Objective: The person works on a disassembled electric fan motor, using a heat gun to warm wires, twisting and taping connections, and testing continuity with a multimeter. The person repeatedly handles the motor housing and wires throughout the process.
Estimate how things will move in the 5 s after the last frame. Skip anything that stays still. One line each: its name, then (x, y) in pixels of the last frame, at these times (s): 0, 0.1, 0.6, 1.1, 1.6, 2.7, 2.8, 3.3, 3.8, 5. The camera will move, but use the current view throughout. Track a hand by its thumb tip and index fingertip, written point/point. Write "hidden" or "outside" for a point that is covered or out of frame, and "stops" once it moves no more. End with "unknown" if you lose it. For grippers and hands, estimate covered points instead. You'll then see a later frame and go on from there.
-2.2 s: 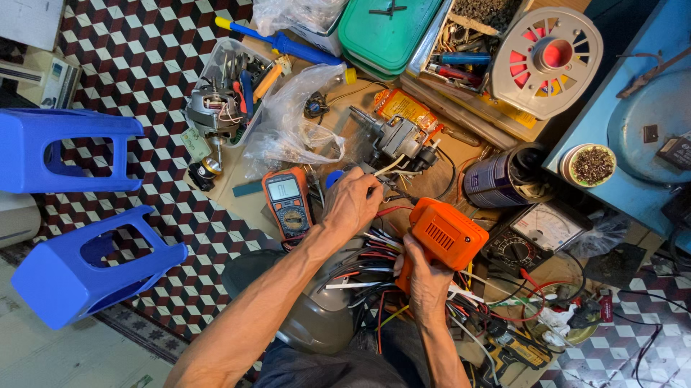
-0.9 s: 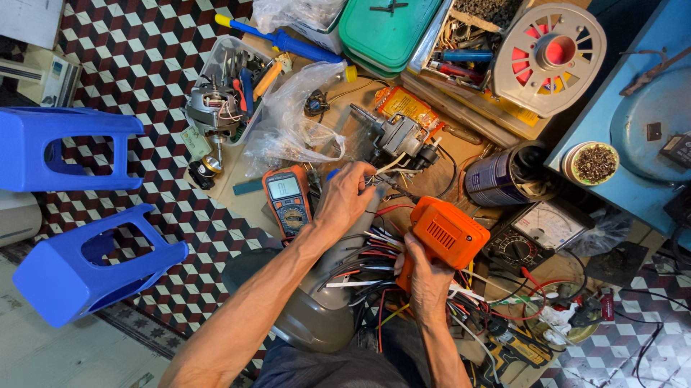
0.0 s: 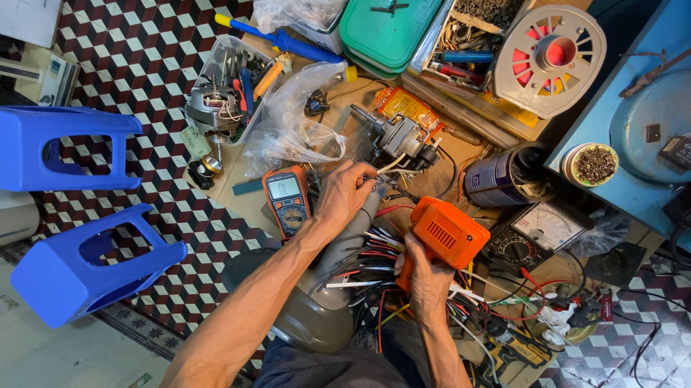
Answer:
orange soldering gun: (444, 238) (444, 238) (445, 243) (442, 239) (441, 239) (443, 242) (444, 243) (443, 241) (442, 242) (487, 281)
left hand: (373, 182)/(372, 173) (373, 183)/(373, 174) (361, 187)/(357, 171) (360, 198)/(356, 181) (360, 200)/(356, 181) (361, 200)/(357, 180) (361, 200)/(357, 180) (361, 199)/(357, 179) (360, 198)/(356, 179) (363, 189)/(357, 173)
right hand: (409, 237)/(413, 232) (410, 238)/(414, 232) (411, 241)/(412, 239) (408, 238)/(409, 237) (407, 237)/(408, 235) (409, 239)/(409, 236) (409, 240)/(410, 237) (408, 238)/(409, 236) (407, 240)/(407, 239) (477, 294)/(513, 295)

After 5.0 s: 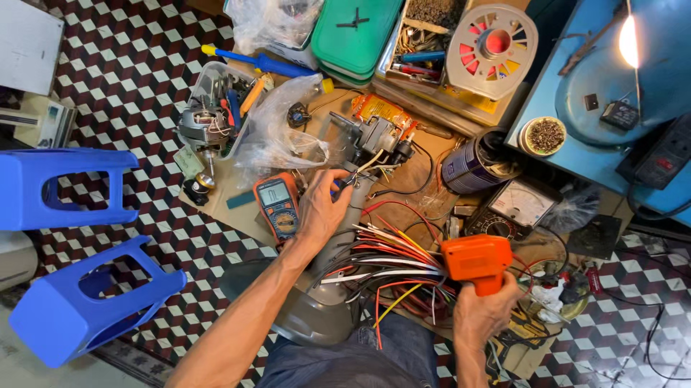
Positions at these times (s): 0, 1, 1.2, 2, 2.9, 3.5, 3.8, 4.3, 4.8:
orange soldering gun: (478, 262) (461, 227) (459, 229) (465, 228) stops
left hand: (350, 189)/(343, 175) (359, 190)/(353, 178) (356, 190)/(354, 180) (358, 193)/(356, 184) (360, 192)/(359, 184) (360, 188)/(356, 182) (358, 191)/(352, 181) (379, 187)/(377, 188) (370, 183)/(373, 185)
right hand: (473, 278)/(506, 274) (450, 244)/(480, 238) (448, 245)/(479, 239) (448, 242)/(475, 238) (383, 181)/(381, 183) (384, 178)/(384, 184) (382, 180)/(381, 181) (383, 177)/(387, 189) (380, 174)/(384, 183)

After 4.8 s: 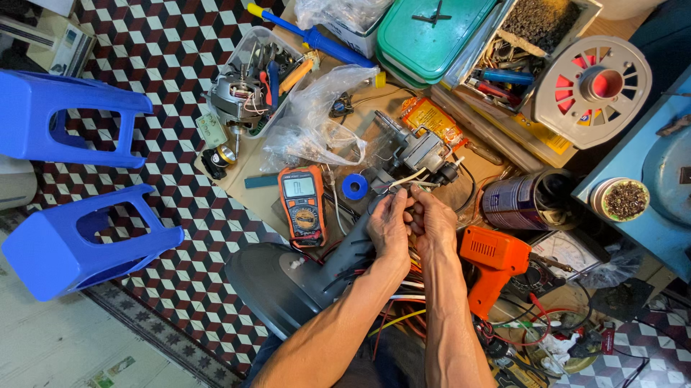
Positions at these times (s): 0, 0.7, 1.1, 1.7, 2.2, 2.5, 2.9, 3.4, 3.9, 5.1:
left hand: (403, 194)/(404, 195) (404, 190)/(407, 196) (413, 194)/(413, 190) (409, 189)/(411, 195) (409, 190)/(410, 196) (410, 190)/(409, 195) (413, 189)/(413, 192) (410, 188)/(411, 190) (413, 189)/(412, 193) (388, 186)/(395, 194)

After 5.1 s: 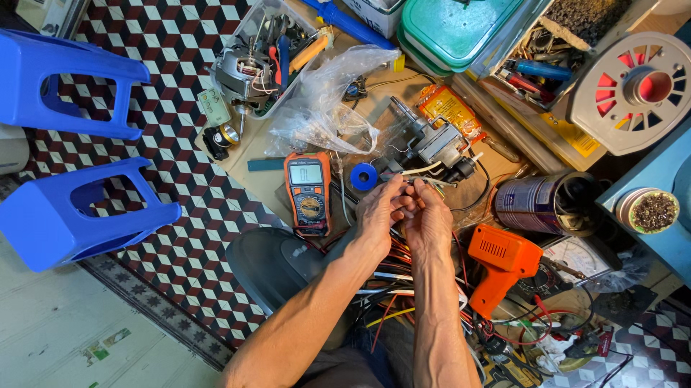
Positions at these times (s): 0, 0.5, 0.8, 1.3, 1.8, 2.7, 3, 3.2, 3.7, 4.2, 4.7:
gray fan stand with exposed motor: (351, 239) (351, 240) (351, 240) (350, 239) (352, 240) (360, 237) (360, 237) (360, 237) (360, 237) (359, 235) (359, 225)
left hand: (397, 178)/(403, 186) (398, 178)/(404, 186) (397, 176)/(403, 181) (401, 178)/(407, 186) (401, 178)/(405, 184) (419, 182)/(416, 187) (416, 180)/(414, 184) (415, 179)/(412, 184) (415, 180)/(414, 181) (413, 176)/(413, 178) (366, 186)/(366, 180)
right hand: (422, 183)/(417, 181) (419, 180)/(415, 186) (418, 183)/(414, 186) (418, 180)/(411, 180) (428, 183)/(426, 187) (435, 185)/(430, 190) (435, 188)/(430, 190) (436, 188)/(430, 190) (434, 186)/(429, 191) (433, 183)/(428, 186) (478, 282)/(476, 269)

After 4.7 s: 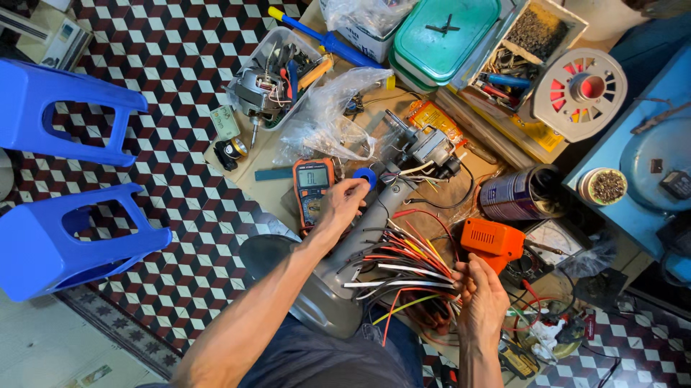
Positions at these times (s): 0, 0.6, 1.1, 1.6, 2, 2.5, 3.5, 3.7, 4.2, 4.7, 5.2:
orange digital multimeter: (314, 194) (314, 194) (314, 194) (301, 188) (299, 186) (304, 196) stops
left hand: (366, 186)/(365, 183) (374, 172)/(380, 175) (371, 180)/(374, 185) (335, 184)/(341, 180) (315, 211)/(322, 206) (350, 193)/(355, 181) (394, 181)/(391, 170) (396, 180)/(393, 177) (415, 199)/(419, 182) (395, 190)/(393, 169) (389, 194)/(384, 173)
right hand: (476, 264)/(472, 255) (386, 222)/(379, 212) (406, 231)/(408, 218) (402, 227)/(406, 216) (407, 220)/(410, 212) (381, 221)/(385, 216) (429, 187)/(433, 183) (434, 189)/(432, 193) (434, 198)/(427, 191) (433, 199)/(435, 186) (438, 191)/(439, 188)

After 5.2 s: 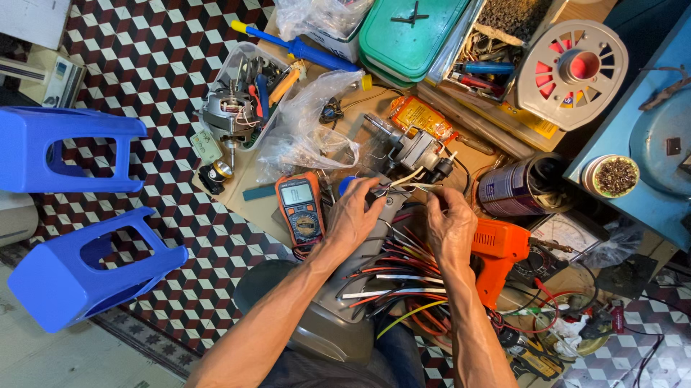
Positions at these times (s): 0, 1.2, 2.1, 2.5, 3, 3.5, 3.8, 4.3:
gray fan stand with exposed motor: (368, 242) (365, 241) (319, 290) (292, 369) (393, 234) (394, 157) (388, 131) (374, 113)
orange digital multimeter: (302, 212) (302, 212) (302, 212) (289, 211) (289, 190) stops
blue tape roll: (347, 186) (347, 186) (347, 186) (347, 186) (314, 153) (258, 95) (253, 177) (319, 203)
left hand: (383, 201)/(376, 179) (263, 235)/(250, 223) (260, 257)/(257, 247) (295, 225)/(295, 210) (364, 179)/(373, 159) (292, 100)/(284, 78) (288, 179)/(284, 155) (343, 206)/(341, 183)
right hand: (432, 193)/(433, 190) (368, 204)/(378, 200) (332, 250)/(343, 238) (379, 280)/(392, 242) (450, 222)/(485, 181) (437, 137)/(474, 102) (432, 98)/(472, 68) (390, 97)/(431, 73)

